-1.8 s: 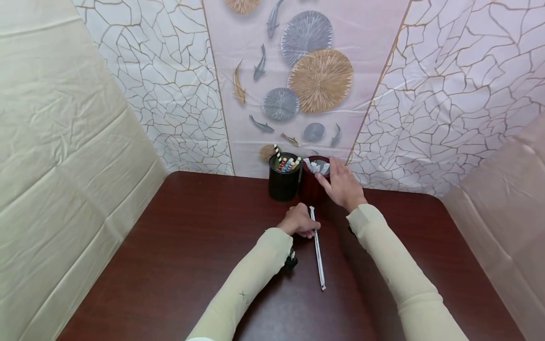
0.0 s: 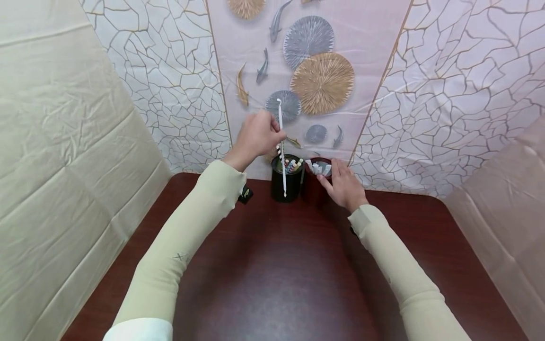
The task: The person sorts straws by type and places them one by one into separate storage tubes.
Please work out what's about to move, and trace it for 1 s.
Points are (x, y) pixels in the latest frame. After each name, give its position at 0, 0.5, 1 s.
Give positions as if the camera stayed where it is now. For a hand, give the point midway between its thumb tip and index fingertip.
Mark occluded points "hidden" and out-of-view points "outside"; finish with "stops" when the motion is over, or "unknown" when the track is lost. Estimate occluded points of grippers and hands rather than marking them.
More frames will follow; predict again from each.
white paper-wrapped straw: (282, 148) (296, 115) (305, 121)
left hand: (286, 136) (300, 107) (307, 116)

